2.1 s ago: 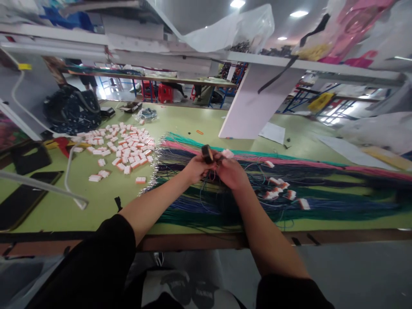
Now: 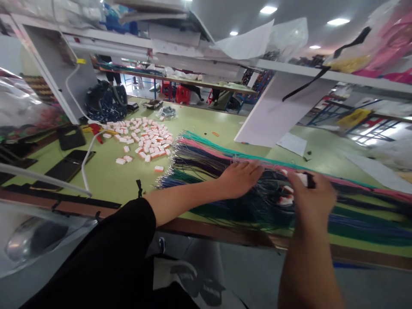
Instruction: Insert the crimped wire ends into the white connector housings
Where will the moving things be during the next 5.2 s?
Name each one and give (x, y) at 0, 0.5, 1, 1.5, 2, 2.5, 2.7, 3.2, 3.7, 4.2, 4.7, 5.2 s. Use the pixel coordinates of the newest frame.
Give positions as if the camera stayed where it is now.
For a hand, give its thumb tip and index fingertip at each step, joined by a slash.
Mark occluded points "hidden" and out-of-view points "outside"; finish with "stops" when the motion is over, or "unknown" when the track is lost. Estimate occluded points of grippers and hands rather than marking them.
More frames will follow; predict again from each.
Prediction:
black tape roll: (310, 181) (332, 204) (226, 148) (223, 148) stops
white and orange connector housing: (159, 169) (159, 169) (160, 168) (161, 167) (153, 165) (148, 183) (152, 187) (156, 187) (161, 191) (164, 193) (167, 196) (165, 199)
dark green crimped wire: hidden hidden hidden hidden hidden (180, 187) (178, 187) (173, 192) (174, 196) (175, 198) (175, 202) (172, 203)
left hand: (252, 181)/(260, 169) (257, 203)/(253, 184) (177, 169)/(180, 161) (161, 169)/(162, 166) (160, 169)/(163, 162) (153, 184)/(154, 175) (156, 187)/(158, 178) (160, 188)/(162, 178) (165, 192)/(167, 183) (168, 194)/(171, 185) (171, 198)/(174, 189) (169, 201)/(171, 192)
right hand: (285, 173)/(289, 172) (315, 195)/(322, 192) (224, 151)/(227, 141) (211, 144)/(212, 145) (176, 195)/(175, 200) (184, 188)/(183, 191) (182, 188)/(180, 189) (178, 193)/(176, 196) (180, 195)/(176, 202) (180, 198)/(175, 204) (178, 202)/(173, 208) (175, 204)/(173, 210)

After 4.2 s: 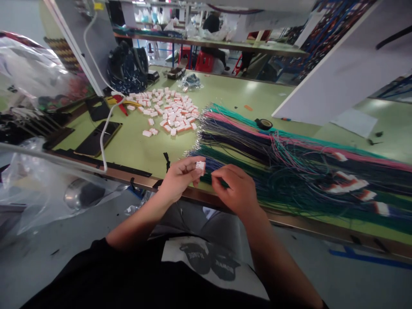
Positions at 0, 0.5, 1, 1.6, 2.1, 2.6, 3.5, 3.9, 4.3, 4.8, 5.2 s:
white and orange connector housing: (200, 167) (203, 171) (200, 174) (200, 175) (199, 178) (198, 172) stops
dark green crimped wire: (209, 174) (208, 178) (206, 179) (204, 181) (207, 188) hidden hidden hidden hidden hidden hidden
green crimped wire: hidden hidden hidden hidden hidden (221, 162) (208, 176) (207, 176) (205, 177) (208, 182) hidden
left hand: (204, 169)/(206, 160) (207, 174)/(208, 165) (204, 176)/(205, 168) (204, 177)/(205, 170) (200, 180)/(204, 172) (200, 174)/(199, 162) (201, 174)/(202, 165) stops
right hand: (216, 174)/(210, 180) (212, 179)/(206, 184) (209, 180)/(206, 186) (208, 181)/(205, 186) (227, 165)/(225, 169) (224, 162)/(220, 167) (213, 177)/(212, 181) (212, 176)/(211, 183) (208, 176)/(207, 182) (223, 163)/(220, 164) (240, 156)/(236, 158)

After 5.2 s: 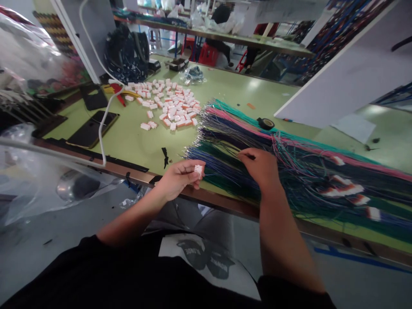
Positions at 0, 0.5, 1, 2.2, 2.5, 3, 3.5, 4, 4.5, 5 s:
olive crimped wire: (237, 151) (230, 146) (207, 172) (206, 174) (205, 176) (211, 187) hidden hidden hidden hidden
dark crimped wire: hidden hidden hidden hidden hidden hidden (238, 150) (228, 149) (210, 170) (209, 172)
right hand: (240, 154)/(236, 157) (234, 155)/(230, 151) (213, 173)/(211, 178) (208, 175)/(206, 181) (206, 177)/(204, 183) (245, 152)/(240, 154) (245, 152)/(241, 155) (231, 152)/(225, 151) (214, 170)/(211, 173) (217, 171)/(213, 177)

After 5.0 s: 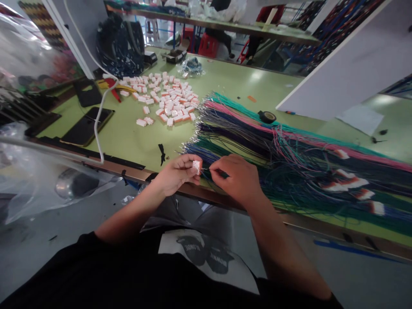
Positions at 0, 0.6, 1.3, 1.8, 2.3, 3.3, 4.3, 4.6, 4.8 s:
white and orange connector housing: (196, 167) (197, 166) (198, 166) (199, 168) (200, 171) (200, 170) (206, 157) stops
dark crimped wire: (207, 168) (207, 169) (206, 169) (205, 171) (210, 181) hidden hidden hidden hidden
gray crimped wire: hidden hidden hidden hidden hidden (244, 128) (215, 156) stops
left hand: (201, 169)/(199, 163) (200, 169)/(200, 161) (202, 170)/(201, 163) (204, 172)/(202, 165) (204, 174)/(204, 168) (205, 173)/(204, 167) (209, 160)/(209, 152) stops
right hand: (215, 167)/(211, 173) (216, 168)/(214, 177) (212, 168)/(211, 177) (209, 172)/(206, 178) (250, 137)/(243, 140) (249, 128)/(244, 126) (220, 157)/(218, 161) stops

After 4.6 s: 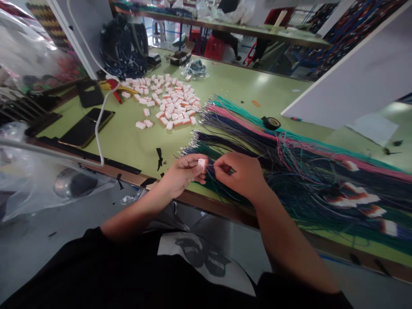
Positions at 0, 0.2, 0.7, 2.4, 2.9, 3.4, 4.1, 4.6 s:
purple-gray crimped wire: hidden hidden hidden (297, 117) (222, 151) (209, 160) (209, 163) (208, 164)
right hand: (217, 167)/(216, 171) (216, 167)/(215, 172) (211, 165)/(211, 172) (292, 120)/(281, 122) (230, 149)/(223, 151) (213, 163)/(208, 164) (214, 162)/(214, 168) (212, 163)/(211, 168)

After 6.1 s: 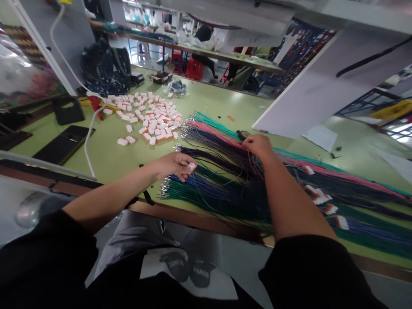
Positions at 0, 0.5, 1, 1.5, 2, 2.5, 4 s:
pink crimped wire: (241, 144) (240, 140) (203, 157) (202, 163) (201, 164) (200, 164) (221, 165)
left hand: (194, 173)/(196, 166) (194, 169)/(195, 163) (194, 167)/(197, 159) (195, 169)/(197, 160) (195, 168)/(198, 161) (198, 169)/(199, 164) (204, 171)/(201, 168)
right hand: (244, 143)/(242, 146) (248, 137)/(247, 141) (205, 157)/(202, 159) (206, 163)/(204, 168) (206, 163)/(204, 169) (203, 164)/(201, 168) (246, 138)/(244, 138)

